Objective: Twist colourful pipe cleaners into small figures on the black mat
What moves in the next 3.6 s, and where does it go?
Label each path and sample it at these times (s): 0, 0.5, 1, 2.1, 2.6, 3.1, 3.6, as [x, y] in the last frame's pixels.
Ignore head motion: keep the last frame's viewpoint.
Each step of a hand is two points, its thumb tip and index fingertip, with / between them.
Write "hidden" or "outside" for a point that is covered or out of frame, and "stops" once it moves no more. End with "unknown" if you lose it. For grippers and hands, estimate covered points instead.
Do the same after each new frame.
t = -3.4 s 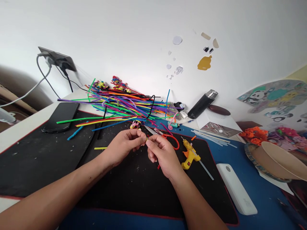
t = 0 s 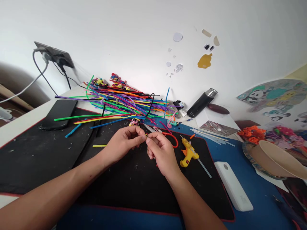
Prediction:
right hand: [146, 138]/[147, 141] [147, 137]/[148, 140] [148, 136]/[148, 139] [147, 137]/[148, 140] [152, 132]/[152, 135] [171, 151]/[170, 153] [184, 154]/[189, 154]

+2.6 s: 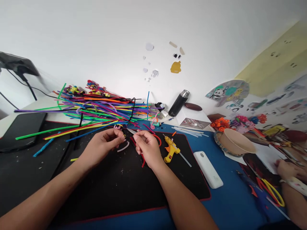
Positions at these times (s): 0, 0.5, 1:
right hand: [133, 136]/[134, 138] [154, 150]/[154, 152] [167, 151]/[172, 150]

